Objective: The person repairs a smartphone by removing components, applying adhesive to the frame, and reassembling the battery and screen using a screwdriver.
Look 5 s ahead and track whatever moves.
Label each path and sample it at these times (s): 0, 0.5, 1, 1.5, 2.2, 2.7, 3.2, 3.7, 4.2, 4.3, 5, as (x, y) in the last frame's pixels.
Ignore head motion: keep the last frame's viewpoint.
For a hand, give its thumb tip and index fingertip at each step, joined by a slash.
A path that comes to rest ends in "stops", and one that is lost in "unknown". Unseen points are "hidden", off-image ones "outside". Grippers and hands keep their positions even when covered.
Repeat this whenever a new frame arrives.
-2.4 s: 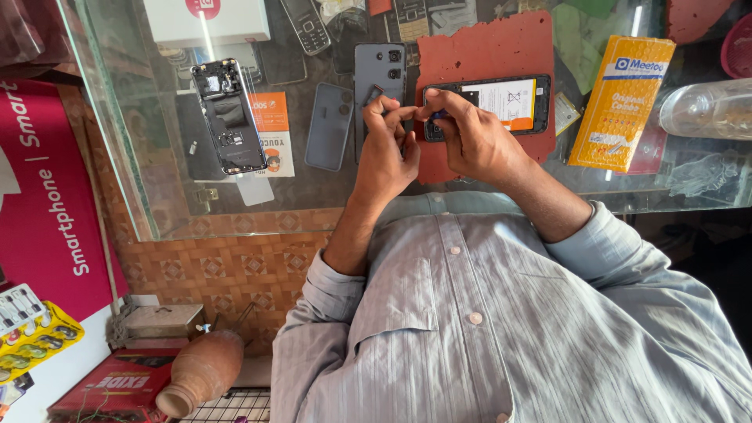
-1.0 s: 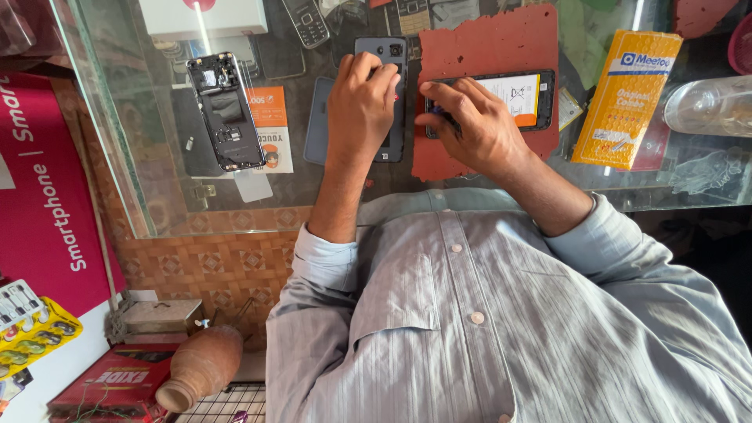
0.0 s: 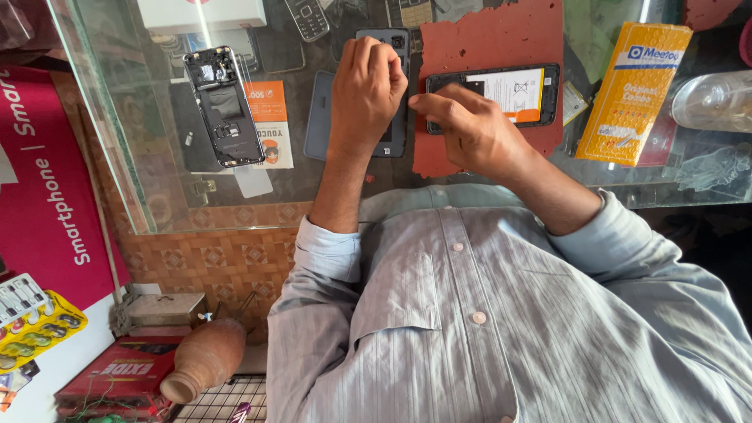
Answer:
blue screwdriver: hidden hidden hidden hidden (444, 105) (494, 156) (503, 173) (495, 176) (488, 178) (486, 178) (472, 179)
left hand: (393, 62)/(389, 64) (377, 79)/(369, 81) (383, 113)/(377, 101) (387, 114)/(382, 102) (397, 117)/(387, 102) (433, 142)/(421, 125) (456, 173)/(434, 156) (453, 173)/(426, 160) stops
right hand: (440, 113)/(423, 98) (432, 114)/(426, 98) (442, 113)/(430, 100) (447, 119)/(432, 107) (442, 111)/(454, 87) (498, 167)/(501, 157) (482, 173)/(536, 159) (475, 178)/(519, 165) (471, 181)/(510, 171) (469, 182)/(505, 169) (479, 184)/(474, 176)

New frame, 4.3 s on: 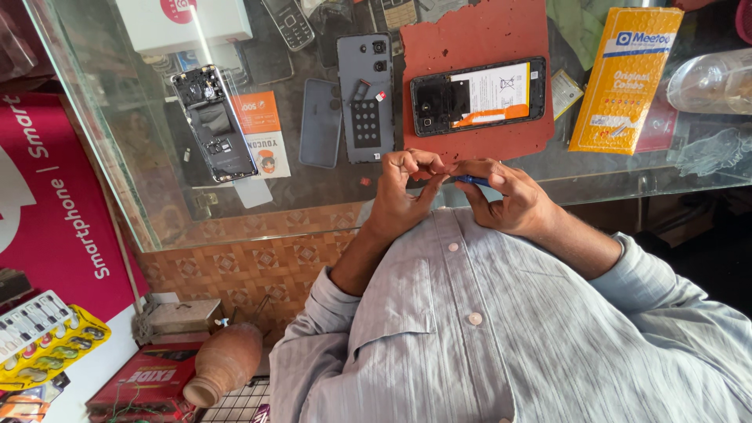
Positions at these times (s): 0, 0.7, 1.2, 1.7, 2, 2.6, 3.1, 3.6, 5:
blue screwdriver: (474, 180) (460, 181) (455, 120) (452, 76) (450, 75) (421, 106) (445, 75) (472, 42) (451, 74)
left hand: (444, 175)/(414, 166) (445, 174)/(418, 167) (440, 115)/(405, 103) (428, 99)/(417, 63) (428, 99)/(417, 62) (439, 98)/(432, 67) (443, 86)/(445, 30) (460, 140)/(432, 83) (460, 133)/(436, 81)
right hand: (459, 183)/(489, 172) (470, 184)/(460, 179) (464, 120)/(467, 102) (466, 77)/(460, 46) (464, 77)/(456, 49) (449, 97)/(431, 72) (458, 93)/(453, 62) (474, 51)/(495, 26) (444, 79)/(471, 59)

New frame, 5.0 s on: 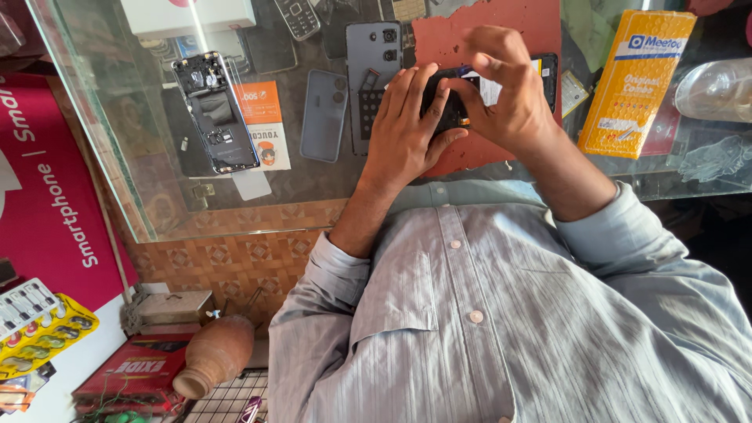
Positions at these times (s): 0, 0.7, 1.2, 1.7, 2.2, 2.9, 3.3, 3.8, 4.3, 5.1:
black smartphone with exposed battery: (488, 90) (488, 90) (488, 90) (488, 90) (488, 90) (488, 90) (489, 97) (489, 101) (489, 102) (508, 63)
blue screwdriver: (465, 71) (467, 66) (461, 68) (488, 49) (514, 31) (601, 38) stops
left hand: (469, 132)/(448, 77) (468, 131)/(447, 76) (466, 131)/(445, 75) (466, 130)/(443, 80) (449, 120)/(419, 73) (378, 83)/(367, 82) (322, 89)/(318, 75) (371, 96)/(370, 84) (393, 94)/(386, 95) (388, 95)/(383, 99)
right hand: (456, 75)/(488, 55) (449, 67)/(476, 41) (456, 74)/(474, 52) (448, 70)/(466, 49) (501, 46)/(533, 15) (496, 129)/(502, 62) (492, 126)/(485, 65) (493, 139)/(472, 98) (499, 130)/(482, 90) (531, 73)/(536, 58)

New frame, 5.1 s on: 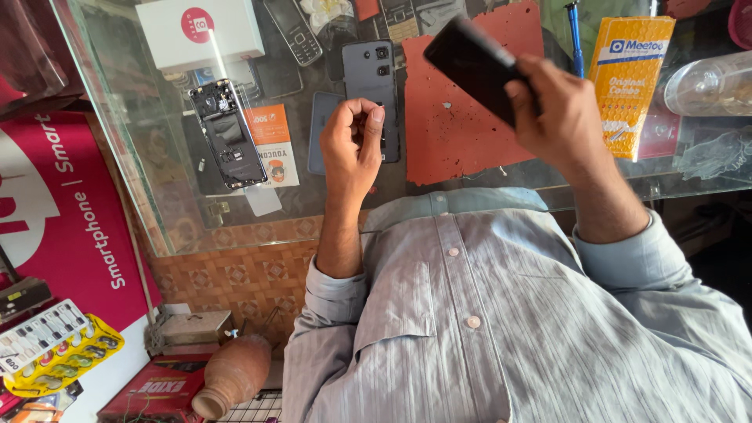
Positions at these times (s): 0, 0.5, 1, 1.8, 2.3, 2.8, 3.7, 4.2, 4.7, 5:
black smartphone with exposed battery: (488, 73) (487, 91) stops
black SIM tray: hidden hidden (456, 140) (464, 157) (457, 169) (466, 178) (471, 178) (473, 179) (466, 162) hidden
red and white SIM card: (381, 106) (435, 125) (458, 137) (491, 162) (490, 180) (480, 184) (482, 177) (485, 175) (467, 162) hidden
left hand: (381, 109)/(377, 114) (427, 129)/(432, 127) (447, 142)/(454, 136) (444, 172)/(448, 167) (439, 179)/(431, 170) (446, 186)/(441, 179) (450, 185)/(445, 179) (459, 188)/(451, 174) (465, 170)/(460, 152) (437, 147)/(439, 140)
right hand: (514, 81)/(518, 67) (509, 106)/(524, 70) (468, 137)/(474, 134) (499, 165)/(505, 157) (496, 182)/(503, 171) (487, 189)/(494, 163) (487, 185)/(488, 160) (488, 178)/(492, 169) (474, 164)/(474, 159) (472, 150)/(469, 124)

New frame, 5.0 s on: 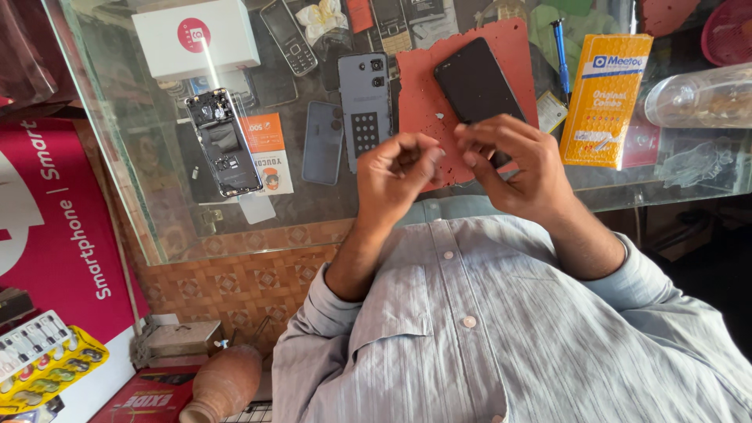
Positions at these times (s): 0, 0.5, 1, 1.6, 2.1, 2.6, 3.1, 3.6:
black smartphone with exposed battery: (483, 98) (469, 109) (466, 120) (479, 134) (472, 133) (480, 127) (476, 141) (465, 153)
black SIM tray: hidden hidden hidden (465, 133) (458, 134) (452, 135) (444, 136) hidden
left hand: (435, 153)/(436, 147) (407, 122)/(409, 121) (416, 108)/(418, 102) (448, 130)/(450, 117) (455, 141)/(454, 124) (435, 130)/(425, 115) (440, 152)/(445, 92) (443, 156)/(439, 103)
right hand: (468, 155)/(466, 130) (458, 152)/(508, 87) (460, 152)/(493, 99) (471, 160)/(480, 96) (475, 176)/(477, 117) (464, 157)/(530, 91) (467, 179)/(492, 105) (461, 191)/(486, 112)

